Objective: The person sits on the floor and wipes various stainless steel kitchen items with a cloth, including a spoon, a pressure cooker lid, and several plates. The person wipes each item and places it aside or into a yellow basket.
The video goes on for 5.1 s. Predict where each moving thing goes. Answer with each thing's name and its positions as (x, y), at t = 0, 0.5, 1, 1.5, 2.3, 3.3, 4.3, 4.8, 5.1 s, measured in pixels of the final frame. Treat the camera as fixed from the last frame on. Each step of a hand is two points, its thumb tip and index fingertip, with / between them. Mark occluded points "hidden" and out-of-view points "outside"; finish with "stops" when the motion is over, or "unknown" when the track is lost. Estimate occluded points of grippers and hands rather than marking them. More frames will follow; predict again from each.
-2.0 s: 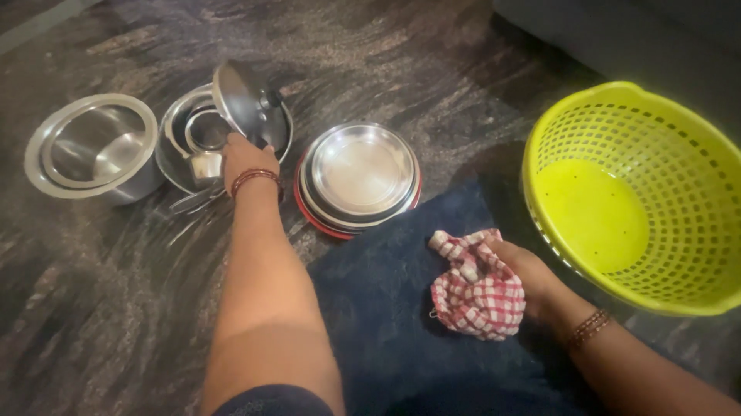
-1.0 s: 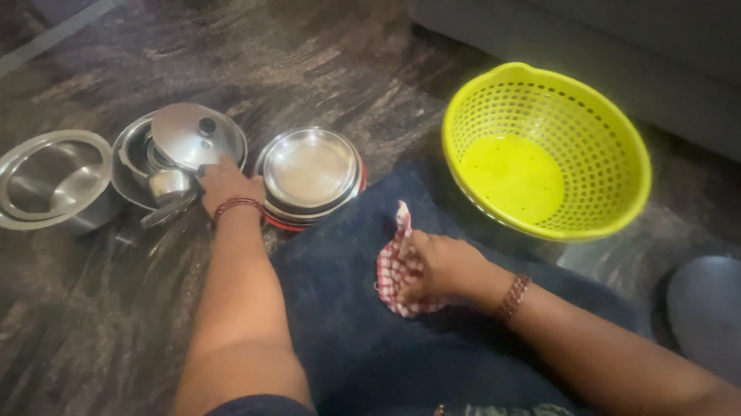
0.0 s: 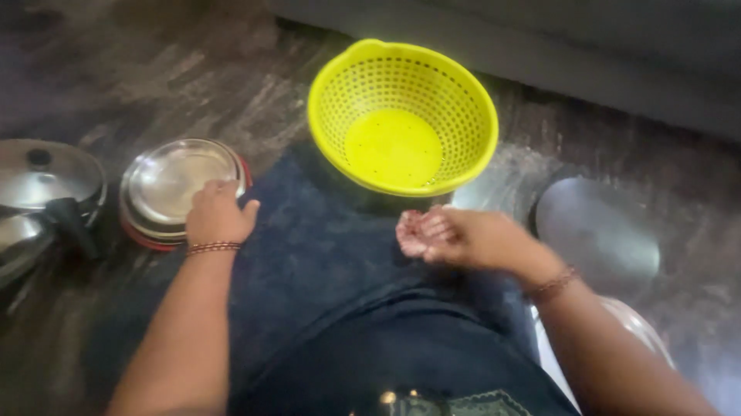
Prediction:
red and white checkered cloth: (424, 233) (576, 244) (637, 354) (597, 347) hidden (385, 272) (505, 185) (326, 242) (264, 253)
flat round metal plate: (602, 352) (602, 352) (602, 352) (572, 356) (601, 328) (421, 256) (375, 222) (201, 255) (164, 248)
left hand: (256, 206)/(236, 184) (256, 204)/(236, 185) (256, 213)/(238, 195) (260, 215)/(243, 197) (311, 213)/(305, 192) (362, 160)/(382, 171) (294, 160)/(293, 139) (175, 214)/(182, 195) (183, 197)/(201, 184)
right hand: (439, 257)/(441, 216) (570, 244)/(556, 229) (522, 273)/(507, 261) (438, 275)/(426, 256) (486, 261)/(471, 237) (382, 251)/(391, 194) (486, 185)/(480, 175) (326, 236)/(308, 215) (260, 263)/(247, 211)

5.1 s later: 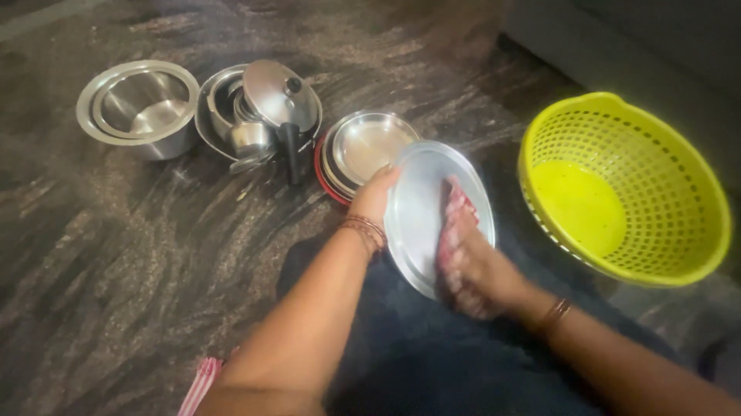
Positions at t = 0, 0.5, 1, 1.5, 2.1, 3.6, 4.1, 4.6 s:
red and white checkered cloth: (456, 252) (432, 203) (465, 202) (461, 258) (437, 187) (454, 190) (489, 274) (449, 297)
flat round metal plate: (439, 220) (443, 202) (439, 216) (448, 208) (441, 210) (443, 211) (444, 212) (450, 209)
left hand: (397, 168)/(410, 161) (377, 148)/(428, 167) (408, 172)/(412, 174) (398, 161)/(409, 167) (397, 158)/(413, 161) (411, 171)/(416, 171) (401, 167)/(410, 171) (407, 171)/(414, 171)
right hand: (453, 260)/(453, 206) (412, 219)/(400, 186) (464, 184)/(462, 166) (438, 261)/(447, 222) (427, 166)/(419, 143) (442, 168)/(441, 148) (481, 248)/(492, 231) (431, 294)/(425, 284)

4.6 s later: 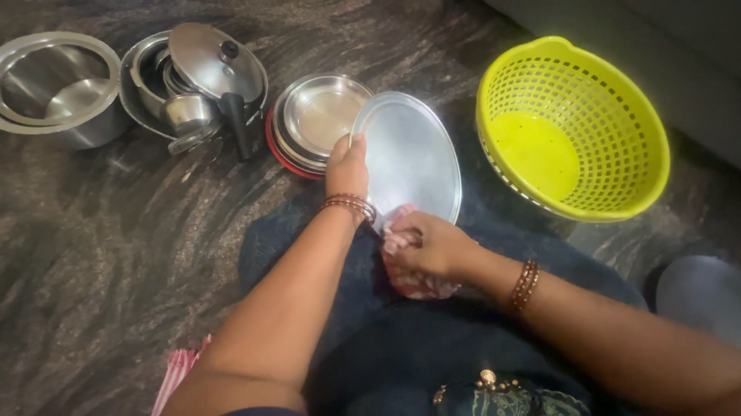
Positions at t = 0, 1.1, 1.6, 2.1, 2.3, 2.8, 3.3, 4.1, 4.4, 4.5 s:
red and white checkered cloth: (410, 259) (387, 161) (437, 156) (403, 191) (389, 156) (422, 152) (436, 221) (414, 143) (446, 191) (443, 201)
left hand: (358, 132)/(367, 132) (319, 123)/(374, 133) (338, 119)/(368, 132) (320, 121)/(368, 131) (317, 116)/(376, 124) (346, 122)/(356, 127) (340, 120)/(361, 133) (345, 116)/(354, 124) (341, 113)/(358, 127) (329, 111)/(352, 125)
right hand: (391, 257)/(386, 248) (366, 183)/(356, 145) (428, 149)/(432, 127) (403, 241)/(388, 197) (364, 171)/(354, 141) (414, 131)/(414, 113) (417, 207)/(423, 179) (400, 117)/(398, 100) (432, 174)/(435, 152) (426, 193)/(427, 166)

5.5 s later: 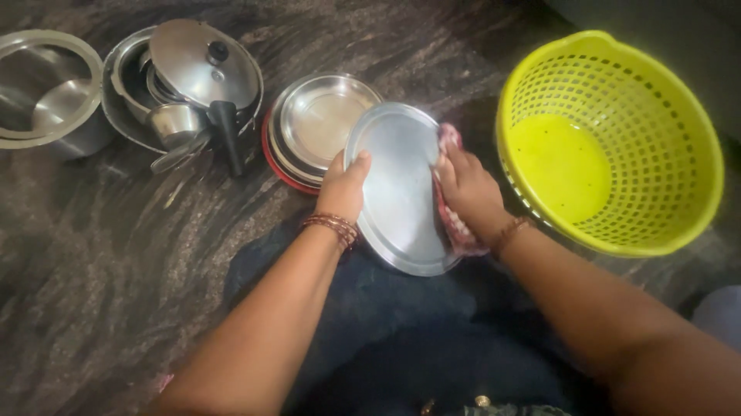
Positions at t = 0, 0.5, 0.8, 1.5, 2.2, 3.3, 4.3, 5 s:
red and white checkered cloth: (453, 196) (433, 291) (414, 290) (515, 265) (481, 232) (467, 201) (593, 224) (404, 199)
flat round metal plate: (405, 190) (411, 185) (420, 191) (446, 182) (402, 212) (404, 202) (407, 207) (416, 200)
left hand: (365, 152)/(368, 149) (358, 148)/(370, 150) (359, 153)/(368, 150) (346, 144)/(358, 138) (341, 145)/(364, 138) (364, 155)/(377, 144) (361, 155)/(370, 133) (347, 130)/(394, 136)
right hand: (441, 163)/(445, 143) (413, 266)/(427, 237) (405, 262)/(387, 242) (530, 216)/(522, 199) (454, 298)/(434, 266) (433, 201)/(441, 166) (715, 188)/(694, 190) (378, 232)/(371, 183)

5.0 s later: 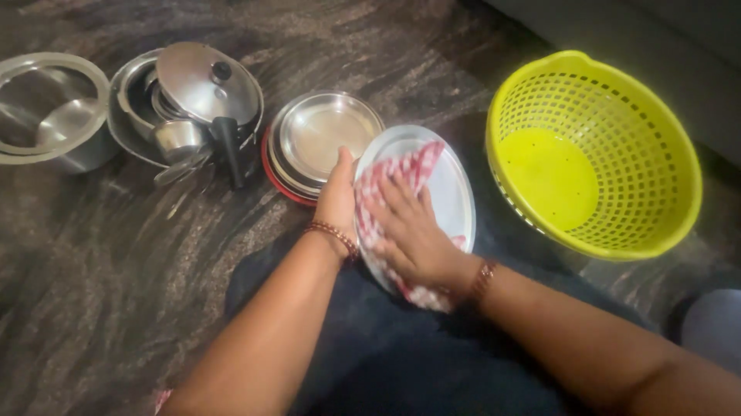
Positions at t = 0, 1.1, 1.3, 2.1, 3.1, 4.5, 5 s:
red and white checkered cloth: (403, 214) (416, 235) (409, 206) (453, 162) (441, 241) (485, 282) (489, 271)
flat round metal plate: (415, 215) (420, 217) (418, 214) (417, 204) (349, 116) (401, 115) (422, 101)
left hand: (345, 148)/(391, 153) (358, 150)/(399, 158) (346, 147)/(389, 151) (339, 145)/(384, 150) (317, 152)/(298, 121) (384, 109)/(365, 105) (414, 126)/(370, 110)
right hand: (378, 248)/(370, 199) (397, 269)/(374, 230) (375, 208)/(367, 160) (441, 126)/(451, 95) (429, 197)/(425, 196) (483, 231)/(462, 243) (494, 223)/(461, 238)

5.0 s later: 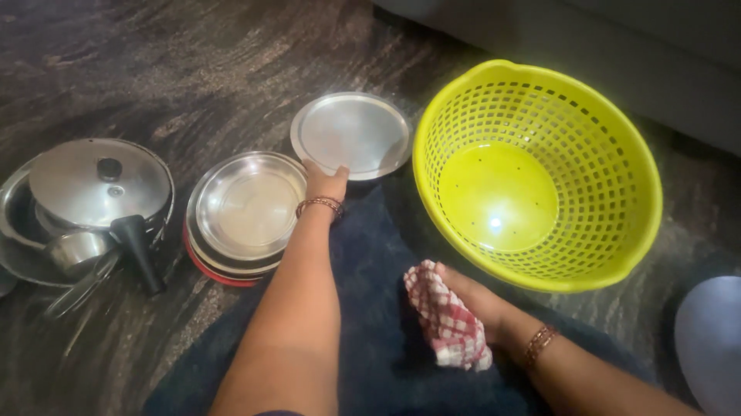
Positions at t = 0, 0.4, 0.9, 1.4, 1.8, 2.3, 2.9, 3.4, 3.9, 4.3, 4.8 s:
red and white checkered cloth: (445, 318) (454, 341) outside outside outside (668, 325) (489, 363) (444, 290) (544, 330) (436, 357) (496, 229)
large shiny steel plate: hidden outside outside outside outside (571, 393) (486, 327) (489, 305) (494, 332) (498, 327) (486, 308)
left hand: (347, 165)/(299, 156) (342, 184)/(340, 176) (389, 227)/(388, 215) (378, 233)/(377, 222) (388, 232)/(392, 223) (408, 245)/(459, 251) (390, 228)/(410, 212) (399, 235)/(415, 215) (407, 244)/(420, 217) (360, 220)/(421, 226) (421, 255)/(417, 221)
right hand: (439, 265)/(411, 284) (461, 348)/(431, 281) outside outside outside (680, 271)/(660, 251) (493, 400)/(467, 323) (449, 286)/(446, 229) (551, 331)/(567, 275) (423, 369)/(403, 302) (497, 215)/(500, 176)

